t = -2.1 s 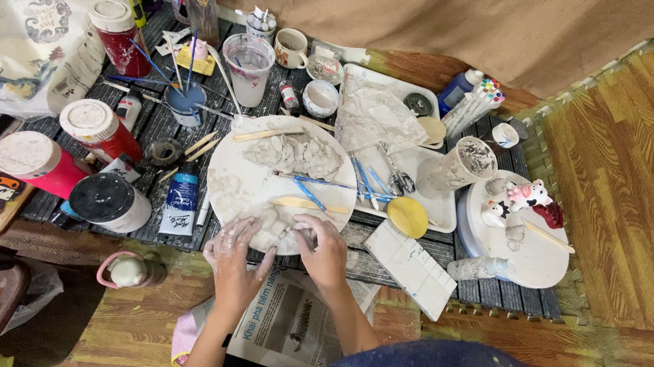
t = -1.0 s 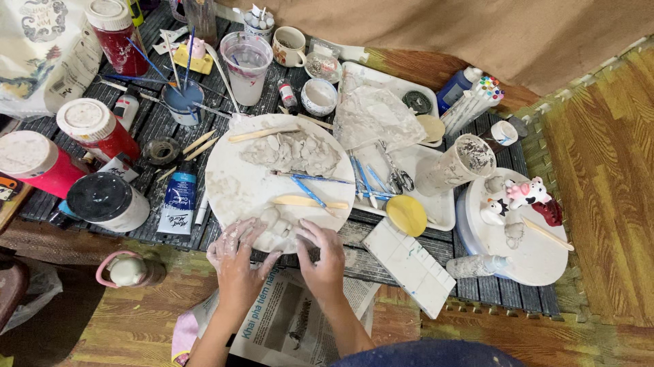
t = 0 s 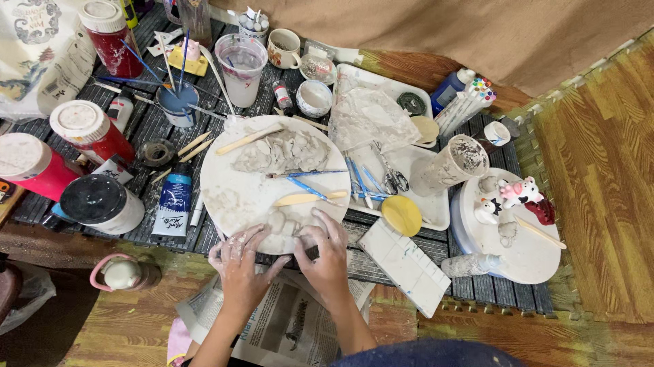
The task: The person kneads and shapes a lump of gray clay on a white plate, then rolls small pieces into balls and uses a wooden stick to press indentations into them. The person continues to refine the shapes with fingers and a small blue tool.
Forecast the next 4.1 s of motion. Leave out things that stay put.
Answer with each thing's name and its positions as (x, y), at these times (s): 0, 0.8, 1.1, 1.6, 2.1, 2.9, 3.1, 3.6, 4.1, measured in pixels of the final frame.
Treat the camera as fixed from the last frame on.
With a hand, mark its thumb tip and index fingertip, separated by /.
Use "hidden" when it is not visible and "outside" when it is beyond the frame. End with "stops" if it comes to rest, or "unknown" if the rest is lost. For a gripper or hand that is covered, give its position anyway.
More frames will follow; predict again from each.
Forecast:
small blue sculpting tool: (307, 189) (307, 189) (307, 189) (307, 189) (344, 232) (325, 238) (324, 238) (323, 237) (326, 242)
small piece of gray clay: hidden (288, 269) (271, 258) (262, 254) (267, 252) (273, 251) stops
left hand: (288, 260)/(266, 230) (287, 274)/(286, 262) (271, 268)/(272, 252) (262, 262)/(262, 246) (266, 260)/(265, 244) stops
right hand: (298, 242)/(304, 233) (302, 264)/(302, 256) (342, 200)/(344, 184) (322, 202)/(325, 194) (323, 233)/(323, 230) (312, 240)/(310, 235) stops

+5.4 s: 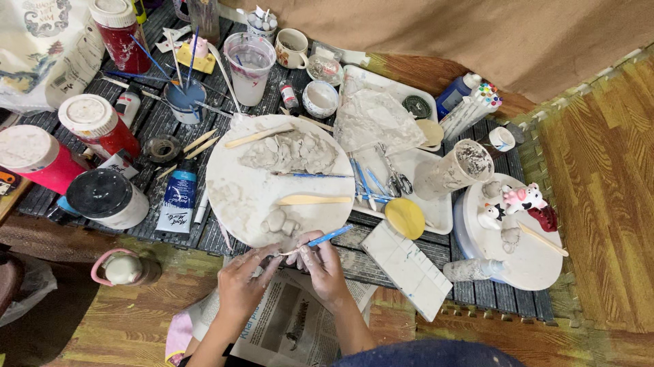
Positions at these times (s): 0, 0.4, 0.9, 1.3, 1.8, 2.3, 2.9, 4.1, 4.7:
small blue sculpting tool: (320, 240) (320, 237) (340, 232) (313, 192) (302, 196) stops
thin blue paintbrush: (312, 174) (312, 174) (312, 174) (312, 174) (335, 182) (335, 97) (338, 97) (337, 238) (347, 250)
small piece of gray clay: (279, 253) (280, 253) (278, 253) (277, 252) (274, 259) (268, 260) (267, 258) (283, 242) (288, 250)
left hand: (276, 258)/(274, 247) (277, 258)/(274, 246) (276, 257)/(273, 245) (277, 256)/(274, 244) (275, 266)/(274, 250) (268, 263)/(267, 251) (267, 263)/(266, 249) (278, 250)/(275, 232) (286, 259)/(282, 242)
right hand: (302, 247)/(298, 246) (303, 246)/(297, 245) (322, 235)/(313, 236) (332, 201)/(337, 191) (363, 181)/(366, 175) (339, 91)/(339, 91) (347, 93)/(346, 95) (360, 233)/(353, 228) (371, 250)/(365, 247)

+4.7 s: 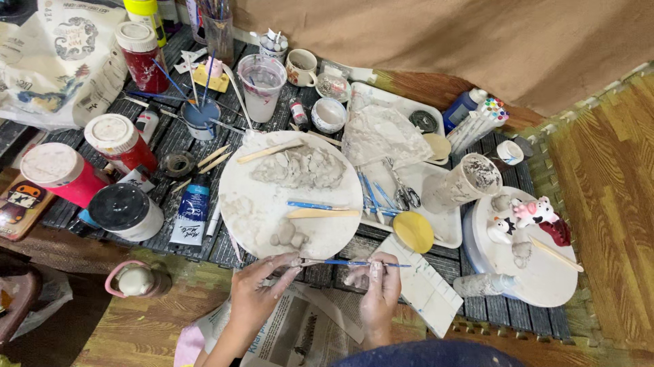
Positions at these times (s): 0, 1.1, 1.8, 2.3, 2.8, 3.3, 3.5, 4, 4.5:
thin blue paintbrush: (355, 263) (344, 251) (420, 199) (348, 115) (341, 124) stops
small piece of gray clay: (297, 262) (274, 259) (269, 255) (278, 269) (293, 265) (286, 249) (285, 248) stops
left hand: (295, 271)/(292, 254) (274, 267)/(272, 252) (268, 265)/(266, 249) (277, 277)/(272, 265) (291, 269)/(281, 261) (286, 251)/(274, 251) (286, 251)/(271, 251) (283, 250)/(265, 249) (283, 251)/(271, 250)
right hand: (379, 263)/(373, 260) (356, 247)/(351, 245) (428, 196)/(423, 196) (354, 119)/(369, 100) (307, 274)/(307, 261) (299, 273)/(302, 259) stops

